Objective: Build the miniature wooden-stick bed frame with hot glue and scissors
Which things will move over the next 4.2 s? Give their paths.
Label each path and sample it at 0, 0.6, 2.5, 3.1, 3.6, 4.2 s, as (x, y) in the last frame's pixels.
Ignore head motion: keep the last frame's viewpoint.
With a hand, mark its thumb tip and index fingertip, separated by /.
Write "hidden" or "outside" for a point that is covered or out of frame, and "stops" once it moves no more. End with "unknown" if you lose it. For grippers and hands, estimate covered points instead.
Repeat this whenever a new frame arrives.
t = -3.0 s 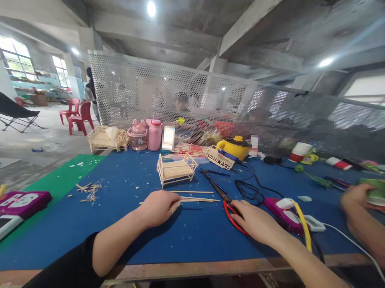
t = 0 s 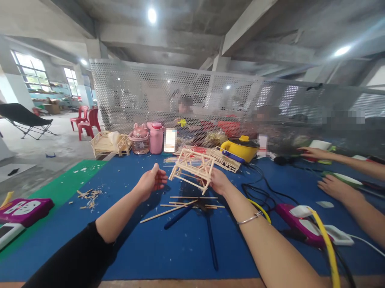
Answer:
miniature wooden-stick bed frame: (192, 169) (159, 159) (166, 189) (165, 172) (170, 173) (169, 174)
left hand: (159, 163)/(165, 174) (169, 177)/(171, 181) (156, 168)/(159, 167) (151, 163)/(151, 162) (159, 172)/(155, 162) (154, 174)/(145, 156)
right hand: (200, 166)/(196, 170) (206, 158)/(198, 159) (186, 177)/(178, 171) (187, 171)/(186, 163) (184, 177)/(182, 165) (207, 235)/(206, 210)

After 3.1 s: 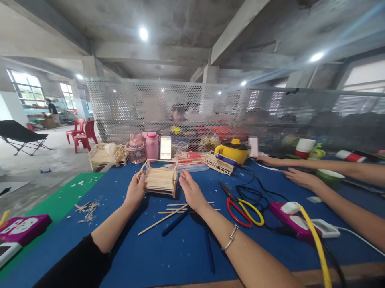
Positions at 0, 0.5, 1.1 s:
left hand: (147, 172)/(147, 171) (155, 180)/(151, 171) (150, 182)/(140, 166)
right hand: (180, 177)/(181, 169) (179, 183)/(177, 172) (202, 238)/(201, 214)

